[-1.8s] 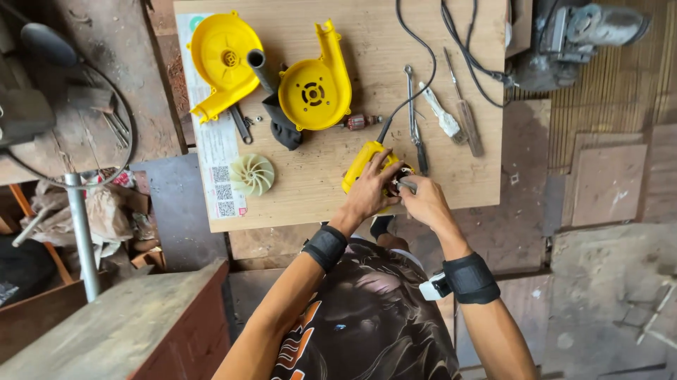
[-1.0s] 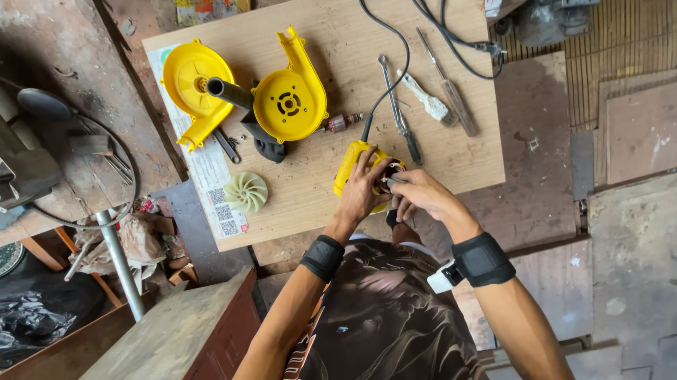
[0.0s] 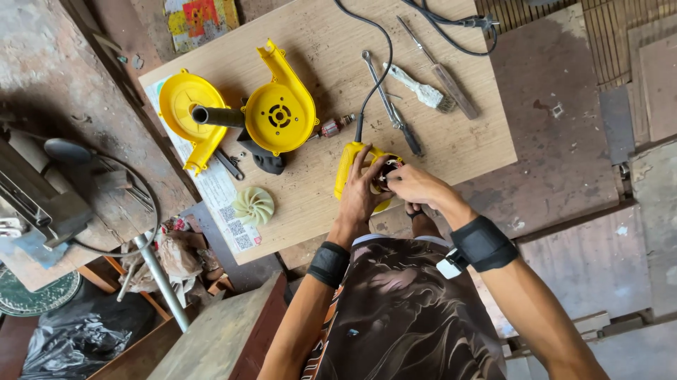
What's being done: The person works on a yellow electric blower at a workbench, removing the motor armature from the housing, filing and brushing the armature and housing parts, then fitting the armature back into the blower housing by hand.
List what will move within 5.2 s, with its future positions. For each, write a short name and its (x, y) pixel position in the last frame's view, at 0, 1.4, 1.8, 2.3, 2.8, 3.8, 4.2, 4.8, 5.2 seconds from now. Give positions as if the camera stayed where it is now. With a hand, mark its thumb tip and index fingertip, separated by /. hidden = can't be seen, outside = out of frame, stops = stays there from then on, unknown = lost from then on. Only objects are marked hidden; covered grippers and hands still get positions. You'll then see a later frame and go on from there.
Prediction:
yellow blower motor housing with handle: (367, 174) (358, 179) (356, 181) (356, 181) (359, 181) (381, 166) (371, 160) (375, 162) (365, 170)
dark gray sandpaper strip: (391, 180) (390, 182) (385, 184) (387, 183) (386, 183) (433, 119) (430, 129) stops
left hand: (393, 197)/(387, 155) (383, 203)/(379, 162) (383, 204)/(377, 164) (387, 201)/(378, 162) (383, 202)/(379, 160) (403, 183)/(373, 150) (392, 180)/(366, 146) (376, 183)/(373, 146) (305, 147)/(298, 141)
right hand: (392, 183)/(393, 195) (396, 179)/(388, 181) (393, 178)/(385, 184) (397, 188)/(385, 184) (387, 189)/(381, 184) (453, 149)/(446, 111) (453, 142)/(440, 104) (458, 129)/(442, 109) (425, 120)/(421, 111)

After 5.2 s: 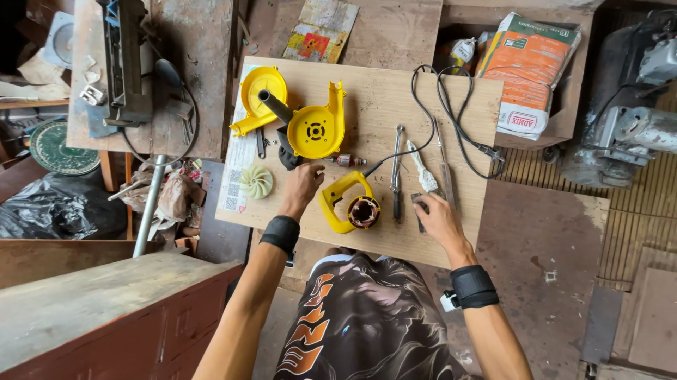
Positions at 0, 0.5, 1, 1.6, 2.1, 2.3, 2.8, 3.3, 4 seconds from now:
copper-wound motor armature: (346, 160) (346, 160) (347, 172) (332, 199) (355, 225) (341, 222) (300, 230) (290, 209) (229, 187)
white-handled paintbrush: (423, 171) (423, 171) (423, 171) (423, 171) (423, 171) (423, 171) (421, 174) (431, 189) (294, 221)
left hand: (323, 174)/(322, 168) (337, 179)/(338, 180) (329, 175)/(333, 180) (323, 194)/(323, 191) (345, 221)/(341, 216) (328, 217)/(324, 212) (292, 222)/(288, 223) (292, 201)/(288, 201) (205, 167)/(216, 168)
right hand: (415, 208)/(417, 202) (388, 203)/(393, 196) (414, 222)/(416, 215) (440, 247)/(442, 236) (434, 225)/(435, 219) (425, 194)/(431, 184) (419, 188)/(438, 172) (427, 193)/(434, 188) (297, 213)/(309, 207)

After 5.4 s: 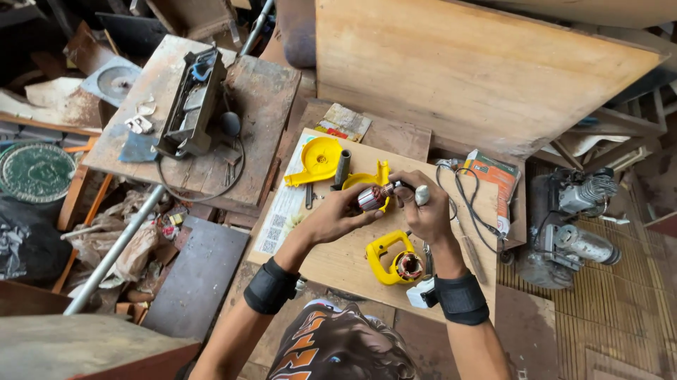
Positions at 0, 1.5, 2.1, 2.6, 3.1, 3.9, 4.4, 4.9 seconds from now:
copper-wound motor armature: (373, 196) (367, 173) (371, 174) (355, 176) (351, 170) (354, 183) (349, 172) (353, 179)
white-handled paintbrush: (415, 193) (410, 196) (398, 198) (411, 197) (395, 218) (410, 199) (390, 221) (397, 226)
left hand: (378, 218)/(379, 190) (370, 193)/(361, 166) (376, 195)/(359, 166) (345, 179)/(361, 177) (335, 171)/(364, 178) (335, 171)/(352, 177) (328, 175)/(353, 186) (336, 172)/(361, 187)
right hand: (396, 186)/(393, 177) (378, 190)/(389, 183) (370, 198)/(382, 186) (388, 201)/(403, 187) (379, 222)/(389, 210) (387, 204)/(401, 193) (375, 224)/(380, 214) (380, 225)/(387, 219)

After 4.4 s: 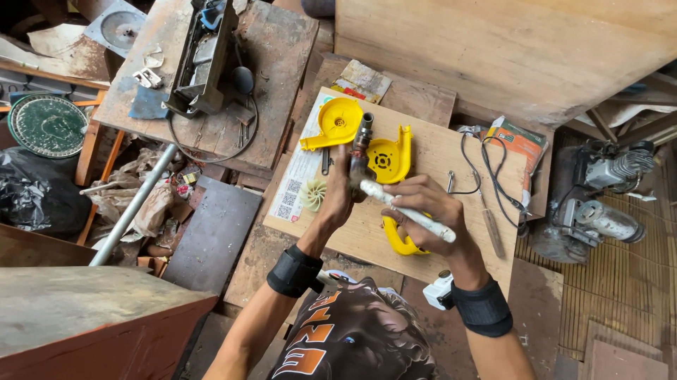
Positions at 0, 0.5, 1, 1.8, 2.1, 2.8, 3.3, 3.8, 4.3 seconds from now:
copper-wound motor armature: (360, 150) (364, 157) (360, 159) (372, 161) (383, 169) (380, 174) (377, 175) (379, 164) (381, 154)
white-handled paintbrush: (403, 208) (411, 215) (429, 186) (428, 207) (453, 209) (452, 201) (458, 202) (456, 198) (467, 203)
left hand: (337, 152)/(364, 165) (346, 150)/(372, 166) (341, 145)/(377, 161) (342, 147)/(380, 161) (355, 150)/(387, 175) (361, 150)/(384, 178) (367, 155)/(383, 172) (377, 157)/(386, 136) (375, 156)/(385, 134)
right hand: (386, 211)/(394, 201) (393, 213)/(401, 207) (401, 190)/(415, 180) (405, 209)/(413, 202) (426, 210)/(442, 204) (427, 200)/(446, 195) (430, 199)/(449, 195) (428, 194)/(449, 189) (443, 191)/(458, 193)

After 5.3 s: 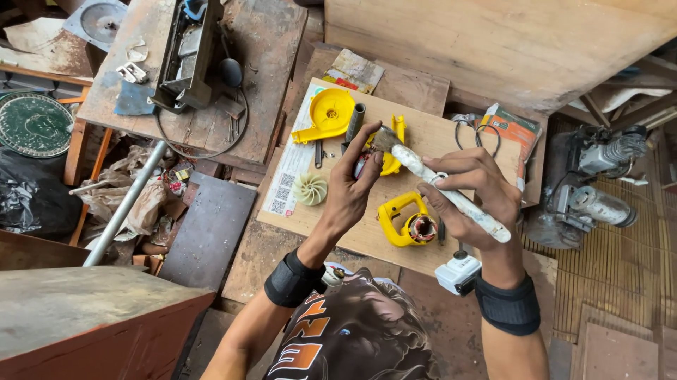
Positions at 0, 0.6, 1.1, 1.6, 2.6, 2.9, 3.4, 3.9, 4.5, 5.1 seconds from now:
dark gray sandpaper strip: (464, 234) (464, 234) (464, 234) (464, 234) (464, 234) (464, 234) (446, 220) (538, 178) (605, 184) (587, 173)
copper-wound motor armature: (369, 156) (373, 157) (376, 180) (372, 183) (394, 174) (416, 175) (447, 182) (472, 182) (465, 185) (451, 181)
white-handled paintbrush: (443, 188) (506, 163) (495, 162) (493, 185) (465, 199) (456, 188) (435, 212) stops
left hand: (381, 156)/(375, 123) (373, 167)/(381, 144) (384, 187)/(389, 177) (386, 194)/(395, 177) (396, 175)/(396, 178) (421, 176)/(416, 180) (451, 180)/(446, 185) (483, 187)/(474, 186) (486, 193)/(476, 176) (471, 191)/(464, 175)
right hand: (419, 186)/(442, 181) (479, 166)/(501, 148) (477, 165)/(523, 155) (409, 197)/(420, 173) (448, 216)/(453, 213) (439, 208)/(440, 199) (428, 231)/(437, 222) (490, 182)/(488, 180) (498, 210)/(509, 182) (496, 196)/(491, 179)

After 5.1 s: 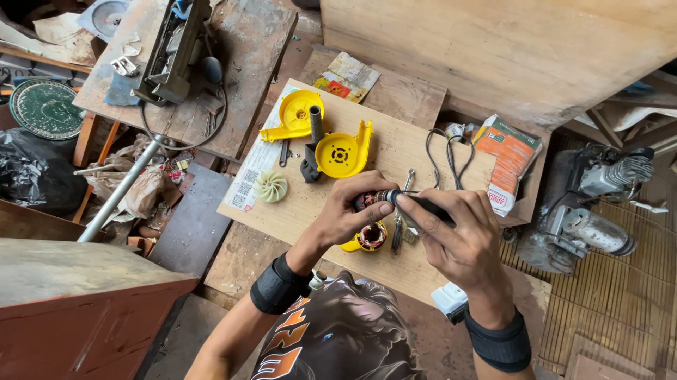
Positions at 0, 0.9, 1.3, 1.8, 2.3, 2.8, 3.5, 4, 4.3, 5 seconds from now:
dark gray sandpaper strip: (427, 208) (424, 199) (421, 196) (421, 195) (417, 195) (416, 199) (417, 195) (409, 188) (409, 186) (432, 231)
copper-wound motor armature: (377, 197) (373, 194) (371, 196) (372, 195) (373, 197) (371, 197) (372, 195) (371, 194) (372, 195) (361, 185)
left hand: (392, 211)/(395, 192) (388, 203)/(391, 189) (387, 204)/(391, 189) (388, 203)/(392, 189) (390, 205)/(395, 192) (386, 204)/(392, 192) (388, 202)/(393, 190) (389, 200)/(390, 190) (389, 202)/(394, 186) (355, 185)/(373, 188)
right hand: (416, 218)/(400, 201) (410, 215)/(397, 195) (415, 210)/(397, 190) (415, 207)/(399, 190) (410, 208)/(397, 192) (409, 213)/(395, 195) (407, 211)/(396, 189) (411, 204)/(392, 178) (409, 202)/(393, 179) (429, 241)/(435, 225)

